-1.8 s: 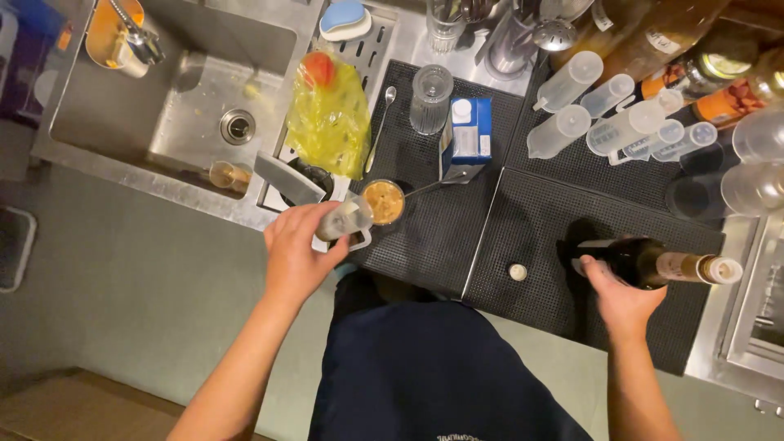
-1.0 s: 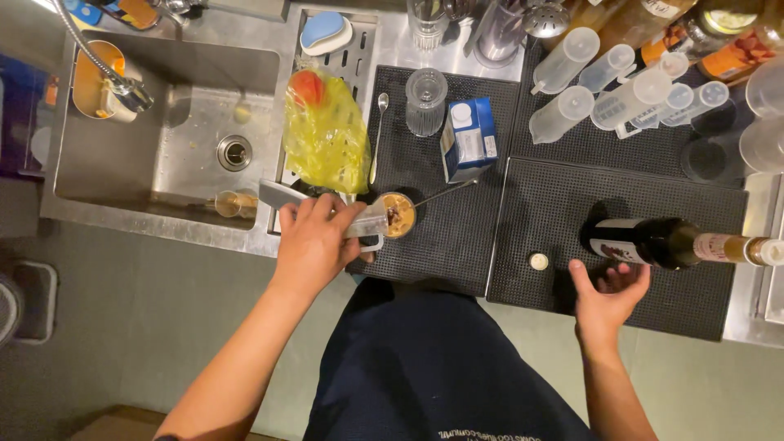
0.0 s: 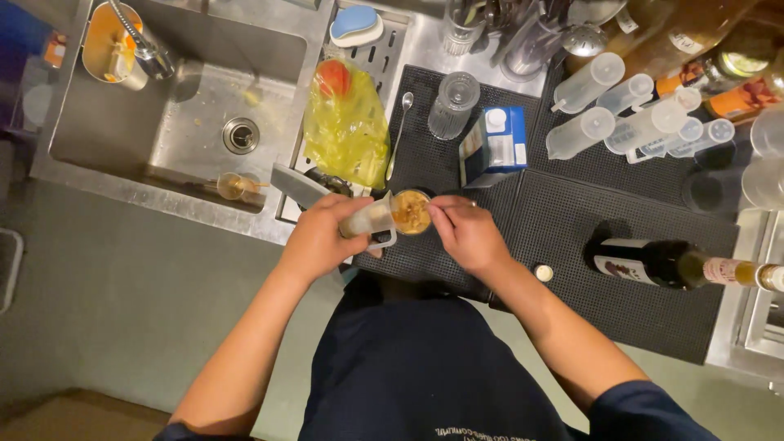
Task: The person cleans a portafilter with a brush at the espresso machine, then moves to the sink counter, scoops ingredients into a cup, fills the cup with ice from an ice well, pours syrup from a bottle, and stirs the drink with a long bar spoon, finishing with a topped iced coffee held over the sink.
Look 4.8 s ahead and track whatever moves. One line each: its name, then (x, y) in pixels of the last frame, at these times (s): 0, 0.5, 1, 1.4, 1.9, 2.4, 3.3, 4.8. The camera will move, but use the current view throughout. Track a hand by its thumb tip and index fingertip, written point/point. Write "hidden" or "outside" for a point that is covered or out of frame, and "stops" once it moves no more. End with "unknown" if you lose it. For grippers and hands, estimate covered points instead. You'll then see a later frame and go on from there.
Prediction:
small clear measuring cup with handle: (370, 219) (361, 219) (376, 217) (396, 213) (377, 215) (415, 268) (469, 254) (469, 254)
glass of iced coffee: (410, 212) (410, 212) (410, 212) (410, 212) (410, 212) (410, 212) (410, 215) (44, 102)
long twisted bar spoon: (447, 206) (471, 217) (507, 208) (493, 219) (505, 219) (474, 198) (442, 209) (5, 56)
left hand: (366, 241)/(369, 199) (361, 240)/(365, 200) (368, 232)/(379, 195) (382, 231)/(403, 196) (371, 234)/(378, 197) (416, 282)/(412, 247) (425, 242)/(383, 211) (69, 128)/(28, 66)
right hand: (432, 211)/(434, 211) (456, 213)/(456, 211) (529, 203)/(511, 203) (505, 219)/(490, 216) (522, 218)/(510, 215) (455, 196)/(453, 198) (426, 214)/(428, 209) (13, 76)/(7, 76)

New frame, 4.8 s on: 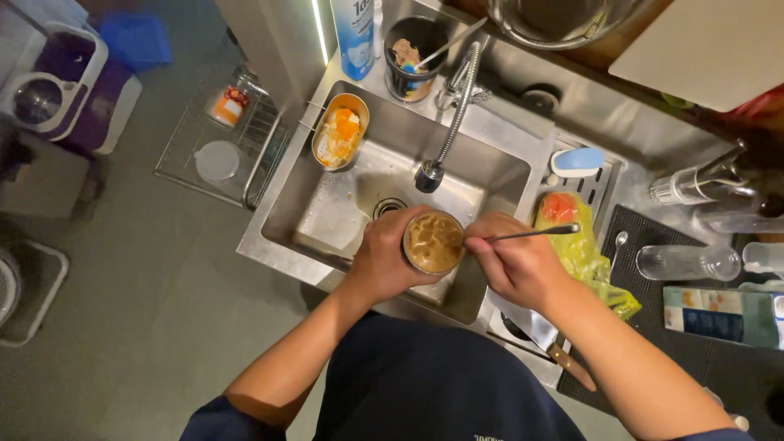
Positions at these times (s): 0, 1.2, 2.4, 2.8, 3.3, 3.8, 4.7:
long twisted bar spoon: (508, 236) (508, 215) (569, 213) (535, 211) (529, 210) (579, 246) (554, 238)
right hand: (475, 240)/(472, 241) (467, 223)/(462, 221) (534, 211)/(523, 210) (493, 207)/(491, 212) (490, 210)/(486, 220) (542, 226)/(531, 225) (520, 224)/(512, 229)

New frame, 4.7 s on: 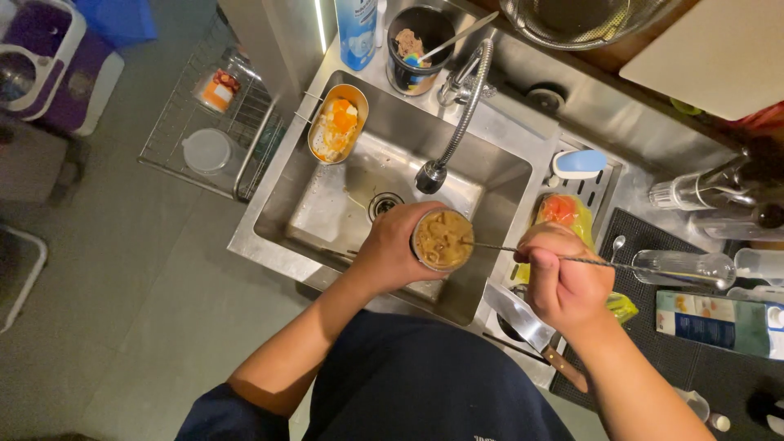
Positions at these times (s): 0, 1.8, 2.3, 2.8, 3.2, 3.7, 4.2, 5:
glass of iced coffee: (442, 240) (411, 237) (355, 218) (381, 211) (425, 215) (461, 225) (471, 226) (475, 231)
long twisted bar spoon: (576, 258) (655, 243) (666, 252) (677, 261) (686, 269) (687, 281) (665, 284) (647, 260)
left hand: (450, 269)/(445, 208) (428, 265)/(412, 200) (386, 239)/(355, 188) (413, 234)/(384, 182) (450, 243)/(425, 181) (477, 254)/(459, 188) (487, 257)/(472, 189) (482, 266)/(477, 192)
right hand: (540, 243)/(530, 246) outside/(741, 224) unknown

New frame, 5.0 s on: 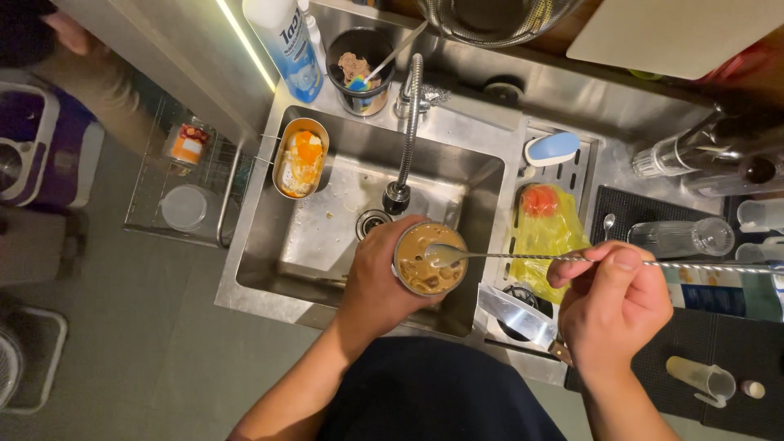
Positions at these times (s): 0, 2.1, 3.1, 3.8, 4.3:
glass of iced coffee: (430, 258) (334, 245) (395, 255) stops
long twisted bar spoon: (606, 261) (622, 262) (548, 238) (550, 242) (550, 236)
left hand: (445, 291)/(423, 219) (367, 264)/(322, 210) (418, 282)/(380, 215) stops
right hand: (625, 253)/(594, 262) (733, 220)/(723, 224) (580, 229)/(549, 243) (585, 231)/(554, 247) (586, 224)/(555, 238)

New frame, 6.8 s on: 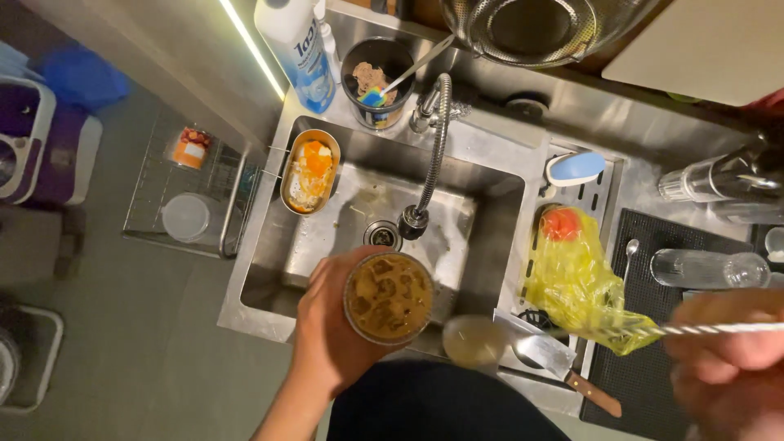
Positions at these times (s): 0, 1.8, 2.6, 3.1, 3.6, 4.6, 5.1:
glass of iced coffee: (388, 299) (414, 346) (322, 301) (342, 294) (391, 305) (396, 320) (328, 366)
long twisted bar spoon: hidden hidden hidden (631, 287) (590, 309) (593, 299) (541, 295)
left hand: (413, 322)/(380, 251) (438, 374)/(411, 289) (364, 327)/(314, 245) (384, 326)/(325, 249) (417, 333)/(369, 260) (424, 352)/(381, 267) (358, 380)/(332, 298)

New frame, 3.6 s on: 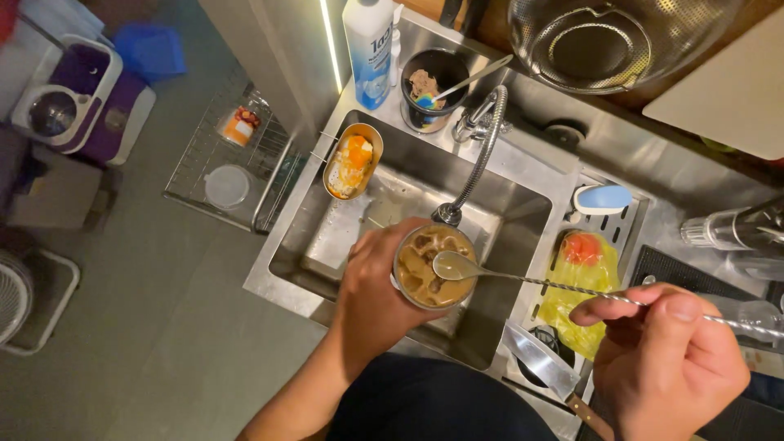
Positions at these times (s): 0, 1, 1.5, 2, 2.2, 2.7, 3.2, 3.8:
glass of iced coffee: (436, 267) (442, 277) (379, 304) (314, 268) (326, 256) (361, 290) (508, 326) (630, 380)
long twisted bar spoon: (619, 298) (621, 293) (568, 290) (528, 287) (515, 286) (421, 313) hidden hidden
left hand: (454, 298)/(425, 222) (462, 311)/(438, 227) (401, 324)/(389, 247) (364, 297)/(327, 217) (374, 287)/(328, 211) (403, 329)/(355, 245) (537, 394)/(524, 291) (499, 341)/(536, 264)
right hand: (681, 301)/(641, 311) (742, 302)/(689, 321) unknown

